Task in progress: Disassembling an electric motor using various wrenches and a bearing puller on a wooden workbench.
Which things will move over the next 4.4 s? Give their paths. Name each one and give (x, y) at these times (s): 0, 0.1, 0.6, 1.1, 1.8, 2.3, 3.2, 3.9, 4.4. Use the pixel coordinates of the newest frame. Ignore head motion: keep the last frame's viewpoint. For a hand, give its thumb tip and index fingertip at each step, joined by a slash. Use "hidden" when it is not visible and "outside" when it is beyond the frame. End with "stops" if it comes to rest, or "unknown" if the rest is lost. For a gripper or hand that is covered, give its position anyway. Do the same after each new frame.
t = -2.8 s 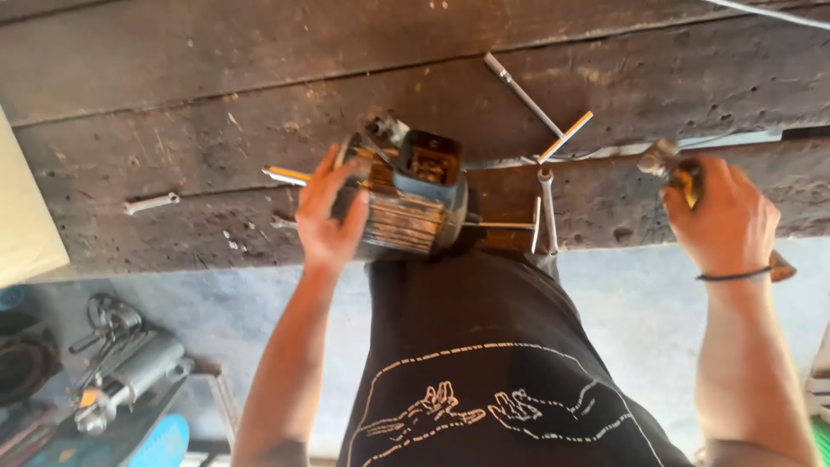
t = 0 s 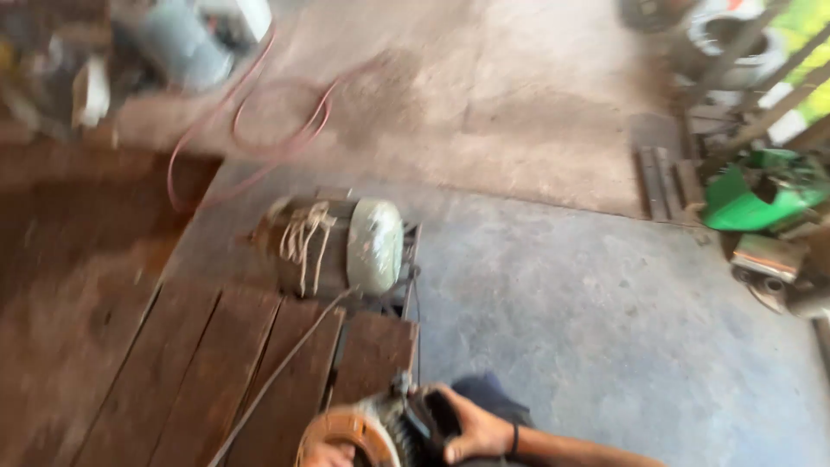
finned motor housing with terminal box: (412, 425) (407, 414) (382, 358) (382, 348) (388, 332) (383, 330) (389, 352) stops
rotor shaft with round flange: (348, 444) (342, 461) (377, 417) (390, 391) (401, 376) (407, 374) (375, 362) outside outside
right hand: (445, 454)/(414, 394) (433, 432)/(412, 380) (410, 322)/(375, 320) (401, 334)/(369, 309) (400, 323)/(378, 312) (392, 322)/(374, 309) (352, 300)/(321, 311) outside outside

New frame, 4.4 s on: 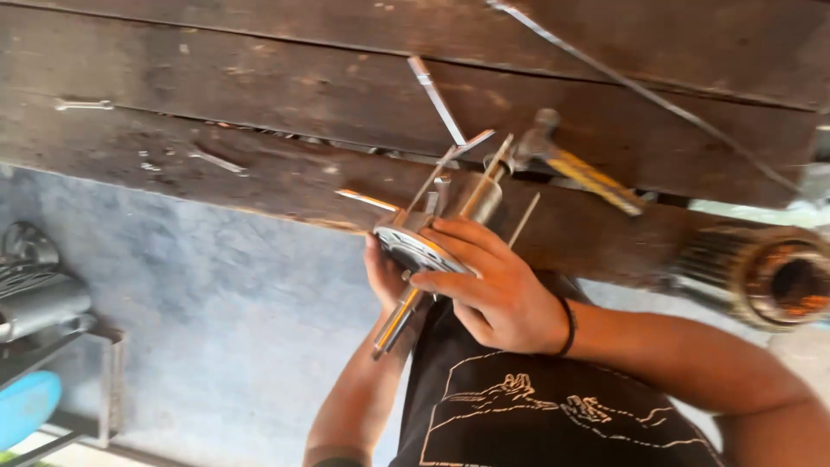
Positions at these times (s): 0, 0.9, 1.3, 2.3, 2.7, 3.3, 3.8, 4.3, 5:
finned motor housing with terminal box: (759, 275) (759, 275) (759, 275) (759, 275) (723, 267) (653, 270) (669, 274) (660, 257) (745, 158)
rotor shaft with round flange: (434, 246) (322, 142) (311, 107) (324, 116) stops
left hand: (372, 238)/(425, 219) (269, 110)/(256, 104) (207, 138)/(190, 121) (803, 231)/(803, 201) (798, 267)/(782, 214) (610, 272)/(626, 227) (573, 192)/(587, 169) (533, 204)/(549, 165) (510, 255)/(500, 223)
right hand: (452, 282)/(418, 278) (287, 156)/(246, 109) (287, 138)/(256, 88) outside outside (721, 251)/(735, 226) (669, 287)/(744, 266) (646, 262)/(715, 245) (703, 177)/(798, 123)

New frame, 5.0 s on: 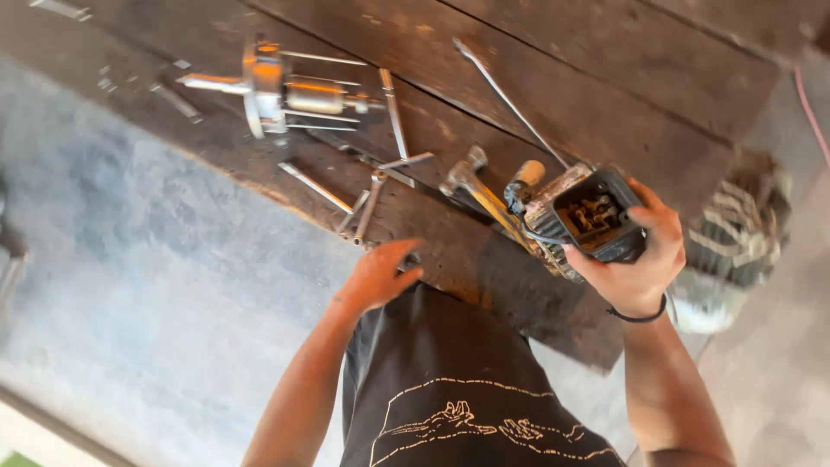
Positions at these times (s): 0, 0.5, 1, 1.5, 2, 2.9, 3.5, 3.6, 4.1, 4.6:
finned motor housing with terminal box: (581, 221) (476, 80) (442, 41) (428, 46) (417, 30) (381, 21) stops
rotor shaft with round flange: (279, 91) (279, 91) (270, 69) (248, 76) (250, 74) (284, 94) (263, 95) (261, 97) (268, 102) (268, 101)
left hand: (418, 268)/(418, 238) (294, 194)/(301, 176) (208, 80)/(220, 71) (218, 159)/(225, 151) (187, 88)/(188, 65) (234, 113)/(250, 98) (229, 104)/(245, 117) (230, 105)/(240, 119) (238, 108)/(230, 126) (232, 107)/(240, 117)
right hand: (568, 236)/(636, 209) (461, 89)/(506, 33) (442, 42)/outside (437, 52)/outside (421, 55)/(447, 25) (264, 140)/(265, 132) (222, 119)/(238, 118) (222, 113)/(238, 126) (240, 126)/(245, 139) (235, 119)/(243, 138)

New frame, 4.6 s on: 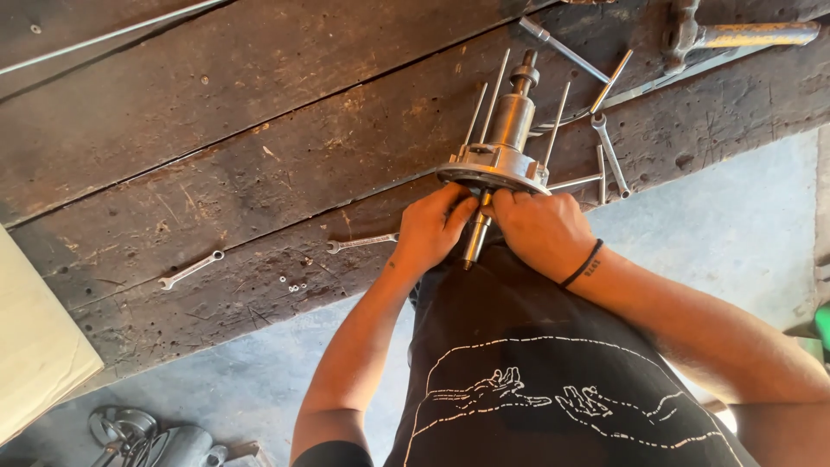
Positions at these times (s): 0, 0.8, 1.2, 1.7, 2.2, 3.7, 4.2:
rotor shaft with round flange: (498, 162) (500, 162) (502, 160) (499, 161) (509, 167) (523, 194) (521, 202)
left hand: (475, 199)/(470, 201) (478, 198)/(468, 203) (477, 208)/(476, 214) (489, 226)/(462, 229) (500, 235)/(476, 218) (486, 227)/(470, 226) (483, 231)/(469, 227)
right hand: (492, 206)/(513, 214) (498, 208)/(515, 215) (505, 216)/(506, 200) (597, 169)/(594, 163) (557, 99)/(522, 63) (578, 209)/(554, 187) (577, 218)/(553, 189)

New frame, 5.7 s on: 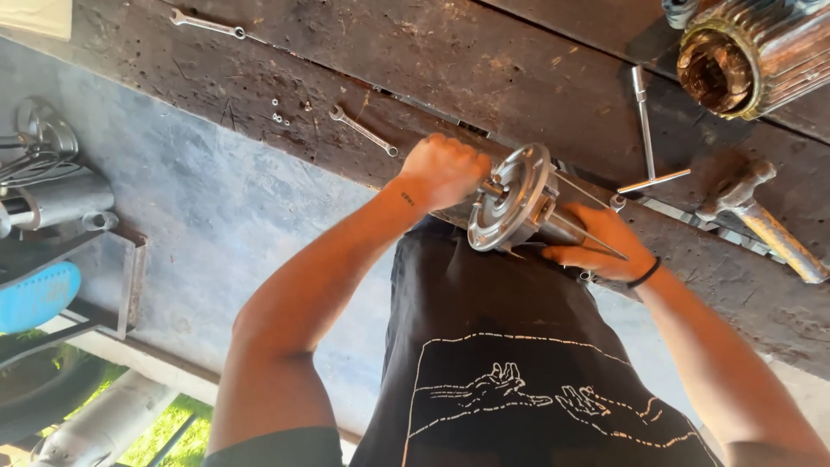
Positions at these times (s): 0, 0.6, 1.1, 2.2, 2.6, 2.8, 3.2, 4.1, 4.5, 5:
rotor shaft with round flange: (521, 202) (523, 206) (521, 201) (506, 221) (504, 227) (499, 229) (495, 229) (503, 224) (498, 232) (498, 230)
left hand: (469, 169)/(465, 178) (473, 168)/(465, 179) (468, 173)/(464, 185) (461, 173)/(463, 183) (461, 172)/(454, 185) (460, 174)/(452, 187) (455, 191)/(451, 187) (456, 204)/(457, 184) (455, 201)/(451, 184) (458, 207)/(451, 188)
right hand: (547, 254)/(554, 218) (551, 256)/(558, 217) (555, 261)/(558, 220) (483, 190)/(505, 180) (487, 201)/(508, 192) (489, 197)/(507, 194) (487, 188)/(503, 189) (487, 198)/(512, 189) (486, 199)/(504, 195) (487, 195)/(512, 203)

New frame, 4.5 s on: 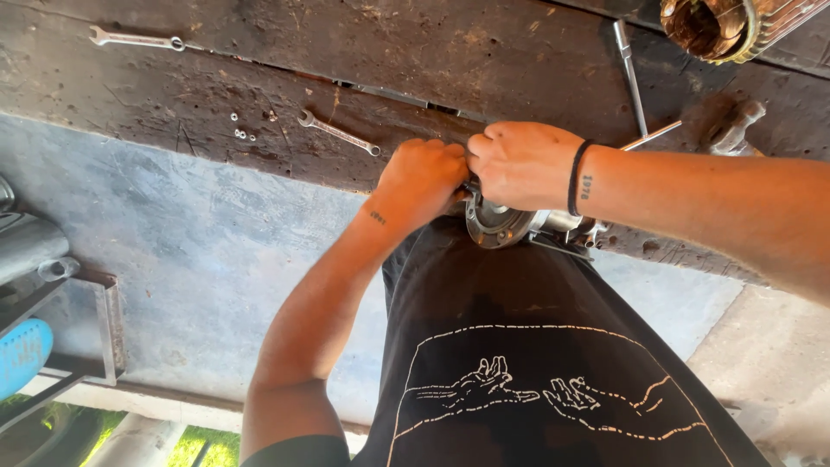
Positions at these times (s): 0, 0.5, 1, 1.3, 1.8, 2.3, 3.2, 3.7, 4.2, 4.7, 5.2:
rotor shaft with round flange: (508, 219) (509, 218) (507, 217) (532, 192) (531, 195) (527, 195) (518, 204) (511, 187) (519, 203) stops
large combination wrench: (614, 204) (614, 204) (614, 204) (614, 204) (623, 208) (745, 161) (451, 142) (483, 240) (538, 156) (512, 140) (492, 127)
left hand: (457, 194)/(451, 177) (463, 200)/(452, 182) (472, 196)/(459, 177) (488, 192)/(487, 169) (488, 192)/(485, 174) (483, 192)/(473, 152) (496, 192)/(500, 176) stops
right hand: (491, 187)/(508, 179) (492, 183)/(519, 187) (489, 169)/(512, 171) (638, 155)/(654, 176) (600, 200)/(616, 194) (710, 145)/(672, 156) (446, 105)/(489, 131) (511, 249)/(508, 243) (584, 118)/(570, 125) (521, 98)/(526, 114) (503, 80)/(503, 97)

